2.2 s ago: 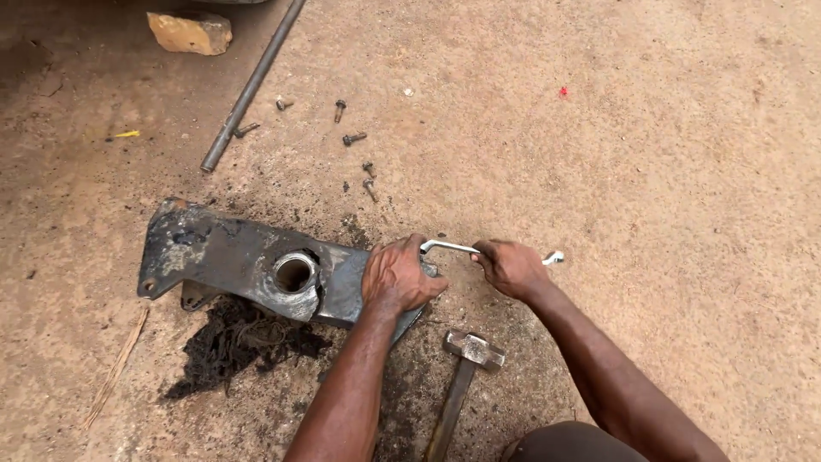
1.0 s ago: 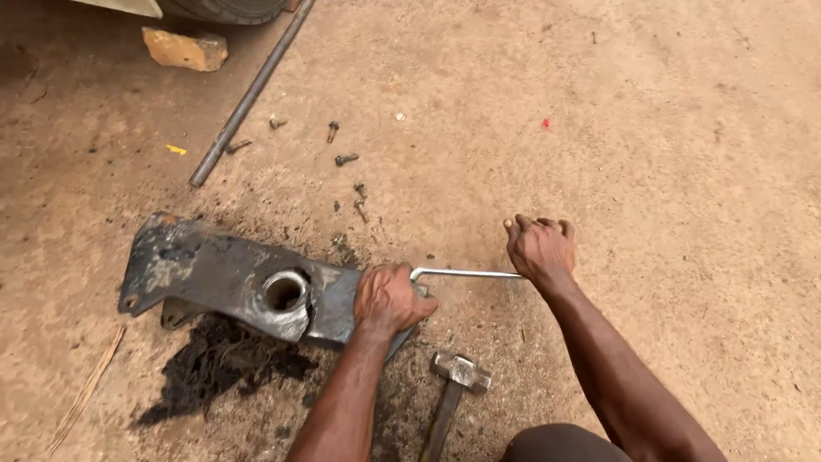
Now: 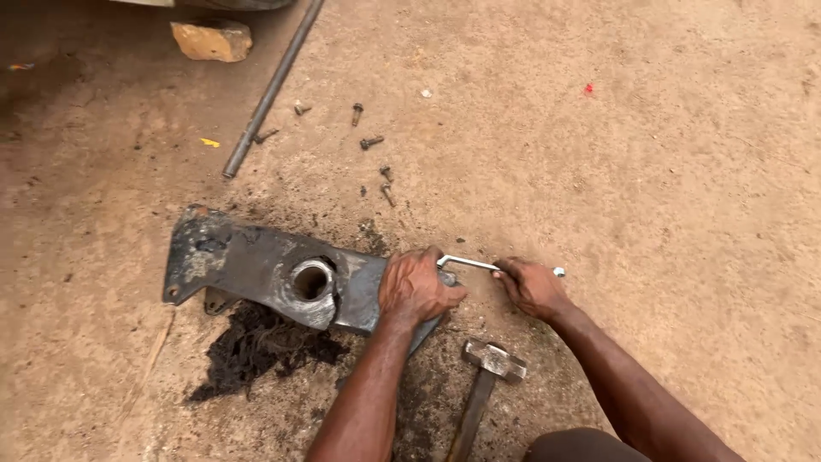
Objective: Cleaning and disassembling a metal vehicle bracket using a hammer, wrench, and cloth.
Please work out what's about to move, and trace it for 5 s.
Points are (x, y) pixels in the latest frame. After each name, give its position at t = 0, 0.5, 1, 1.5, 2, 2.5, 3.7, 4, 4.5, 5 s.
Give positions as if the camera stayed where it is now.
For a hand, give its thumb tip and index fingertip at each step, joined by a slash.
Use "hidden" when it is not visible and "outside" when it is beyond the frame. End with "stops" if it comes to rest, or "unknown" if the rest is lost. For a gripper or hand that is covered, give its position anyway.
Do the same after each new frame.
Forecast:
silver double ring wrench: (500, 268) (506, 234) (513, 241) (505, 276) (510, 234) (498, 277) (478, 281) (488, 299) (491, 306) (491, 306)
left hand: (466, 285)/(434, 260) (465, 287)/(434, 261) (463, 284)/(433, 266) (462, 285)/(436, 259) (464, 284)/(434, 263) (462, 291)/(432, 258) (407, 226)/(406, 216) (401, 228)/(400, 217) (396, 230)/(397, 218) (401, 240)/(394, 227)
right hand: (496, 274)/(495, 266) (498, 233)/(515, 244) (512, 237)/(524, 253) (488, 285)/(493, 266) (497, 235)/(514, 247) (488, 281)/(485, 272) (474, 280)/(467, 261) (458, 256)/(441, 251) (420, 265)/(439, 275) (422, 261)/(422, 261)

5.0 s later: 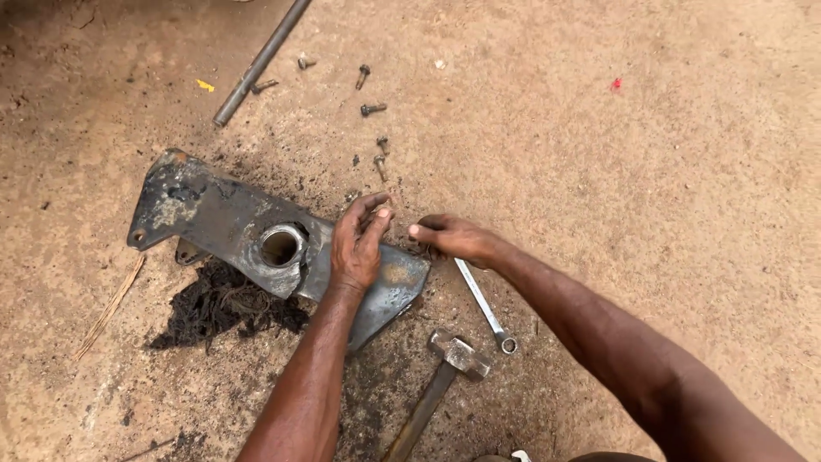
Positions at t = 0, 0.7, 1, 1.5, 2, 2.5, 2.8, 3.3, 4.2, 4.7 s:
large grey metal bracket: (272, 237) (271, 241) (270, 240) (269, 238) (270, 237) (271, 235) (271, 237) (274, 244) (295, 227) outside
silver double ring wrench: (478, 295) (478, 295) (478, 295) (478, 295) (478, 295) (478, 295) (476, 281) (493, 294) (528, 329) (525, 337)
short steel bolt: hidden hidden hidden (415, 240) (422, 225) (391, 166) (313, 145) stops
left hand: (388, 210)/(385, 196) (401, 236)/(387, 214) (398, 233)/(387, 214) (397, 231)/(387, 212) (395, 230)/(386, 211) (396, 227)/(387, 209) (396, 227)/(389, 209) (417, 238)/(406, 238) (419, 250)/(444, 238) (453, 219)/(479, 214)
right hand: (412, 235)/(415, 234) (408, 246)/(400, 238) (406, 246)/(403, 241) (418, 229)/(411, 226) (434, 218)/(425, 212) (422, 194)/(428, 173) (445, 255)/(465, 248) (478, 270)/(477, 268) (506, 298)/(506, 291) (514, 319)/(513, 309)

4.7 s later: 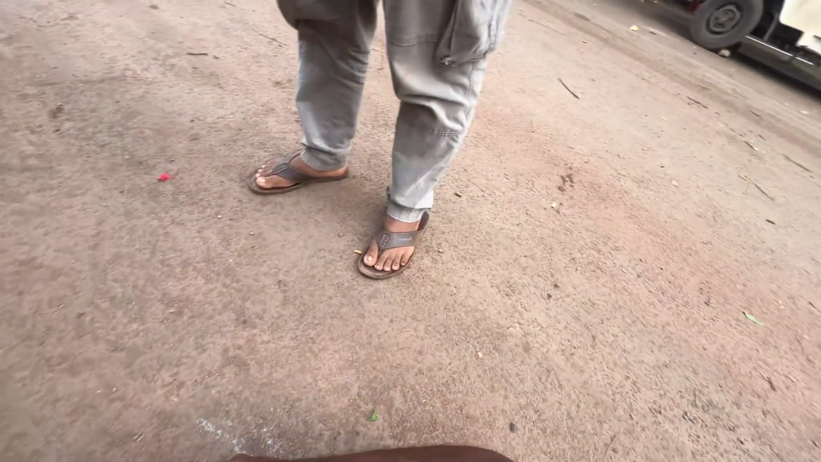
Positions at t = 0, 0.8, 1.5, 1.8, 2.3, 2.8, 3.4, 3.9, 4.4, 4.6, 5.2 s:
silver double ring wrench: outside outside outside outside (221, 434) (176, 453) stops
left hand: outside/(141, 424) outside outside outside outside outside outside outside outside outside outside
right hand: outside/(241, 460) outside outside outside (192, 439)/(193, 429) outside outside outside outside outside/(47, 449) outside

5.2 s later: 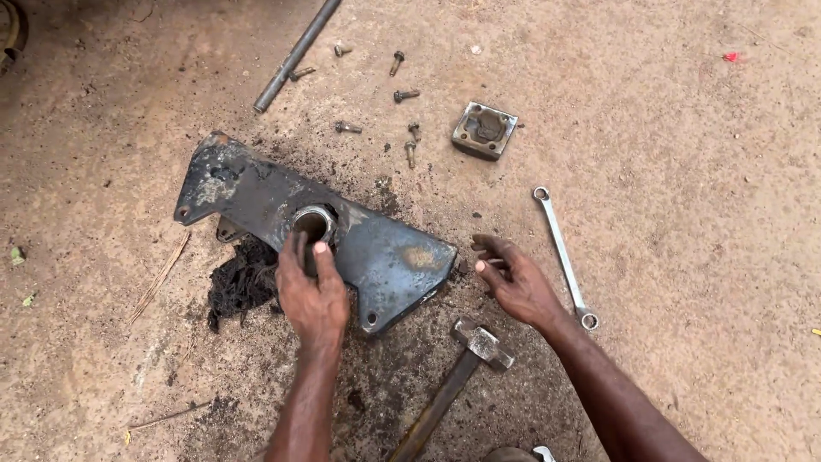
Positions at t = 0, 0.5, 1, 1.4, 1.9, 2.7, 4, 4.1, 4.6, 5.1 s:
large grey metal bracket: (313, 223) (307, 221) (290, 274) (278, 288) (295, 276) (349, 304) (400, 319) (400, 319) (409, 294) (409, 239)
left hand: (325, 244)/(295, 231) (355, 285)/(294, 282) (270, 342)/(276, 361) (223, 359)/(228, 378) (246, 389)/(243, 396) (243, 374)/(244, 373) (231, 354)/(258, 360) (233, 366)/(262, 371) (203, 273)/(245, 306) (267, 217)/(267, 239)
right hand: (475, 263)/(474, 241) (431, 252)/(431, 237) (388, 389)/(394, 344) (365, 434)/(357, 385) (296, 145)/(309, 121) (443, 194)/(462, 179) (580, 312)/(568, 324) (582, 306)/(567, 321) (590, 216)/(563, 244) (548, 162)/(538, 177)

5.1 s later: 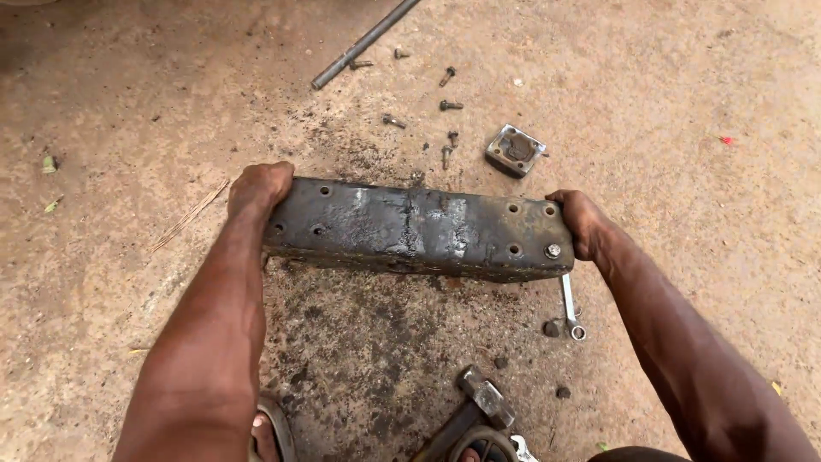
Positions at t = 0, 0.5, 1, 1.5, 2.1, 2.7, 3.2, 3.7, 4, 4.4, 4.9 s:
large grey metal bracket: (416, 228) (421, 228) (405, 250) (405, 250) (405, 250) (430, 210) (463, 177) (421, 200) (412, 193) (412, 193) (394, 208)
black greasy cloth: (247, 212) (247, 212) (256, 237) (221, 315) (613, 323) (592, 265) (572, 259) (522, 295) (536, 287) (484, 277) (449, 193)
left hand: (282, 175)/(275, 196) (257, 185)/(259, 200) (236, 216)/(232, 197) (204, 313)/(203, 315) (241, 171)/(242, 183) (296, 111)/(274, 120) (371, 102)/(337, 93) (340, 193)/(315, 190) (380, 264)/(376, 275) (388, 282)/(401, 296) (407, 304)/(422, 328)
right hand: (550, 197)/(538, 207) (554, 202)/(542, 214) (586, 280)/(552, 312) (582, 280)/(581, 260) (625, 321)/(653, 290) (614, 276)/(600, 269) (598, 234)/(591, 238) (544, 295)/(549, 284) (557, 265)/(567, 260) (467, 306)/(461, 273) (423, 179)/(419, 157)

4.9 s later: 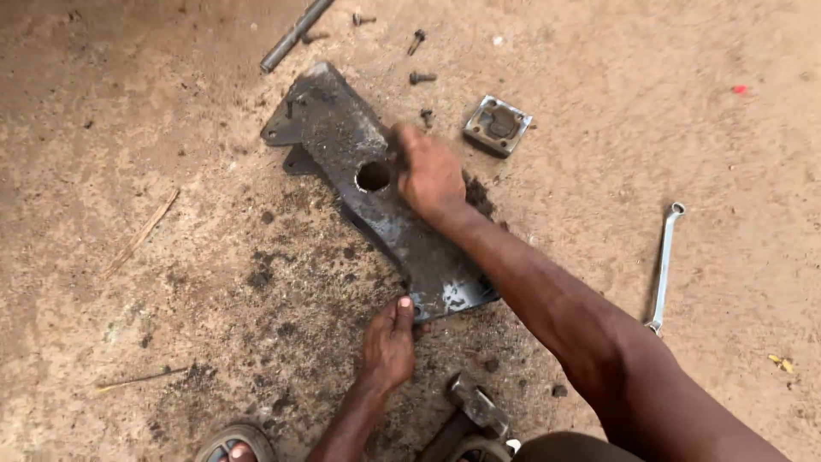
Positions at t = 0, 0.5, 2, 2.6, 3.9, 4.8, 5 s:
black greasy cloth: (443, 177) (463, 240) (451, 180) (448, 112) (422, 234) (501, 176) (453, 209)
left hand: (407, 296)/(426, 318) (411, 292)/(433, 314) (420, 287)/(432, 313) (408, 292)/(423, 319) (397, 298)/(411, 311) (391, 292)/(404, 297) (392, 292)/(406, 302)
right hand: (413, 155)/(406, 130) (434, 302)/(443, 256) (423, 193)/(424, 161) (419, 150)/(430, 121) (429, 284)/(419, 256) (480, 188)/(480, 165) (445, 229)/(445, 212)

